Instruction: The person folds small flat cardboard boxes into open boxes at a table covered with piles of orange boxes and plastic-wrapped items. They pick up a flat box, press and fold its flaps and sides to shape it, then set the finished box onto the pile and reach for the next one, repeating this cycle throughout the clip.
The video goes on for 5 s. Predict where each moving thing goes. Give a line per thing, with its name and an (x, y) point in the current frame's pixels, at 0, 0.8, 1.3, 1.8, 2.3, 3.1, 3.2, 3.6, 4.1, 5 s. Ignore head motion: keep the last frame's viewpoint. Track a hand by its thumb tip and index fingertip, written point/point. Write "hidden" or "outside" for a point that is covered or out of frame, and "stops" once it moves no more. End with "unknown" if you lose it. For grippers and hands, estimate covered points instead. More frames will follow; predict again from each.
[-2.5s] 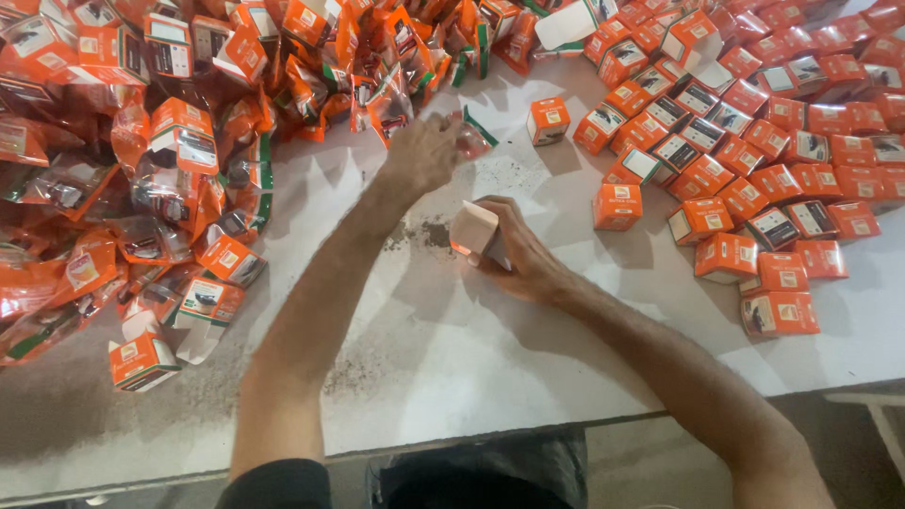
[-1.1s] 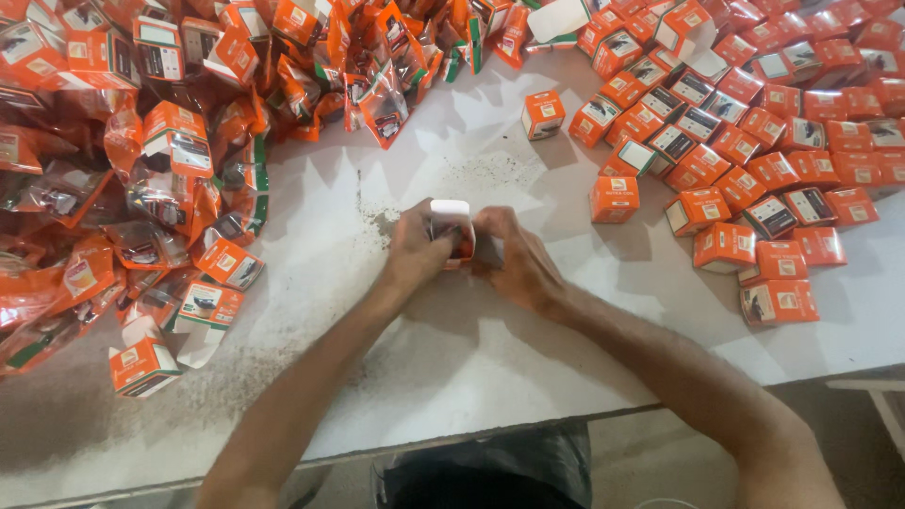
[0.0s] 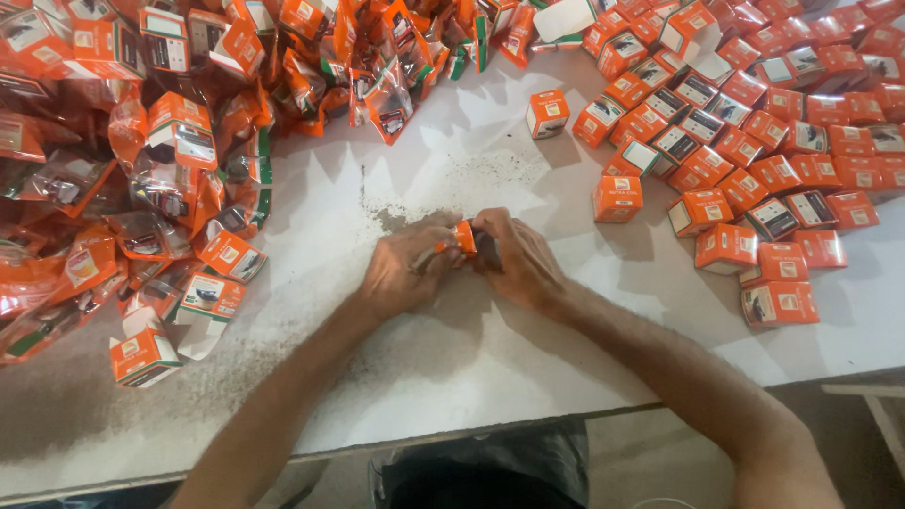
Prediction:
orange cardboard box: (468, 240) (530, 177) (576, 135) stops
orange cardboard box: (209, 304) (209, 304) (431, 281) (432, 286) (467, 240) (467, 239) (458, 235) (443, 237) (448, 238) (463, 245)
orange and green plastic packet: (389, 105) (389, 105) (389, 105) (385, 94) (395, 173) (453, 241) (446, 231) (446, 240) hidden hidden
left hand: (454, 252)/(454, 233) (335, 265)/(293, 224) (341, 283)/(359, 238) (410, 149)/(412, 108) (408, 185)/(405, 158) (464, 265)/(465, 229) (457, 252)/(462, 232) (448, 229)/(446, 225) (443, 230)/(437, 230) (446, 247)/(449, 243)
right hand: (466, 265)/(480, 223) (502, 224)/(523, 156) (433, 318)/(424, 250) (438, 311)/(434, 259) (464, 268)/(470, 218) (472, 265)/(465, 225) (468, 266)/(465, 225) (465, 269)/(469, 217) (464, 264)/(456, 233) (465, 263)/(467, 228)

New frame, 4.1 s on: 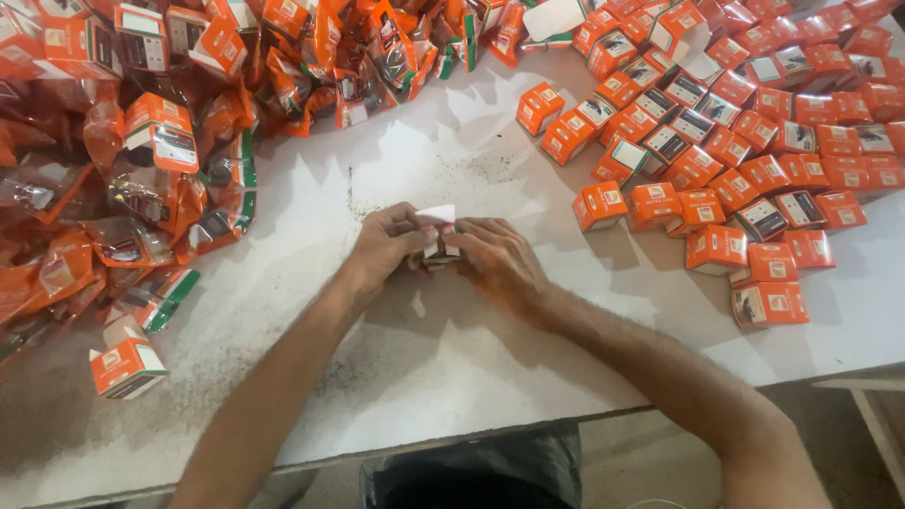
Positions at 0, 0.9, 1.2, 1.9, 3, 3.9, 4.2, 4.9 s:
orange cardboard box: (438, 240) (453, 247) (458, 217) (532, 132) stops
orange cardboard box: (163, 133) (163, 133) (163, 133) (429, 272) (440, 248) (436, 241) (437, 249) (442, 249)
orange and green plastic packet: (213, 229) (213, 229) (213, 229) (213, 229) (432, 250) hidden hidden hidden
left hand: (433, 232)/(428, 231) (437, 250)/(439, 246) (397, 251)/(405, 231) (375, 263)/(372, 237) (432, 272)/(431, 245) (428, 232)/(429, 229) (431, 256)/(440, 230) (444, 288)/(436, 262)
right hand: (455, 266)/(446, 235) (456, 265)/(458, 229) (476, 237)/(459, 216) (440, 299)/(424, 242) (449, 278)/(441, 230) (455, 270)/(442, 234) (451, 268)/(458, 225) (446, 268)/(436, 206)

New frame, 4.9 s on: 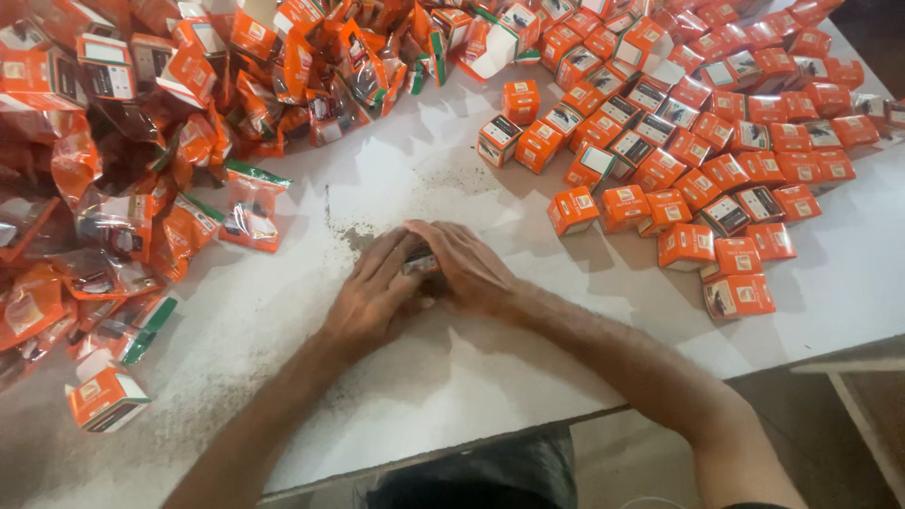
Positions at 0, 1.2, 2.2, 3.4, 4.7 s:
orange cardboard box: (421, 262) (528, 99) stops
orange cardboard box: hidden (386, 128) (421, 245) stops
orange and green plastic packet: (253, 206) (253, 206) (425, 252) (420, 247) hidden
left hand: (426, 299)/(416, 274) (394, 157)/(370, 111) (403, 258)/(419, 235) (418, 246)/(415, 235) (403, 253)/(420, 226)
right hand: (428, 279)/(413, 219) (434, 238)/(463, 157) (427, 271)/(419, 238) (433, 276)/(421, 236) (427, 272)/(434, 241)

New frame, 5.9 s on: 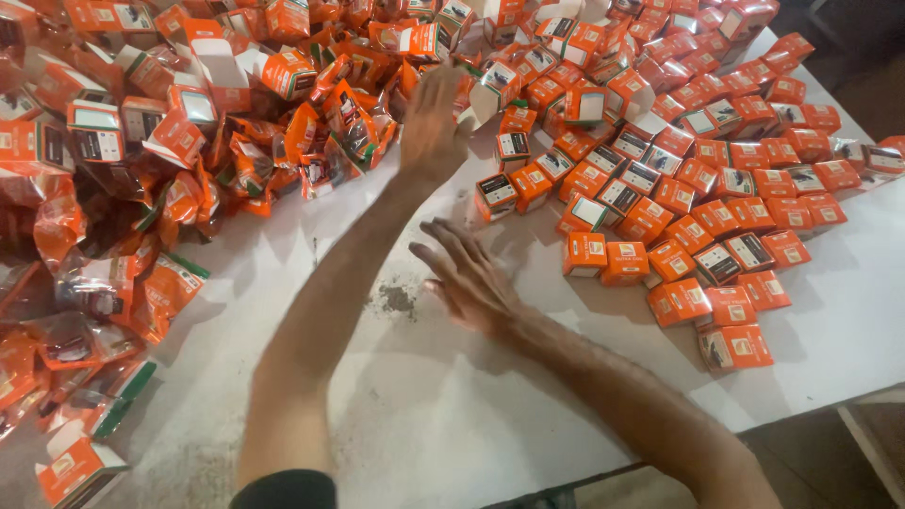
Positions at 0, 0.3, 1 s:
orange cardboard box: (491, 91) (500, 96) (436, 233)
left hand: (473, 113)/(467, 61) (502, 103)/(501, 67) (415, 237)/(437, 194)
right hand: (426, 284)/(414, 244) (448, 263)/(454, 230) (435, 264)/(448, 216)

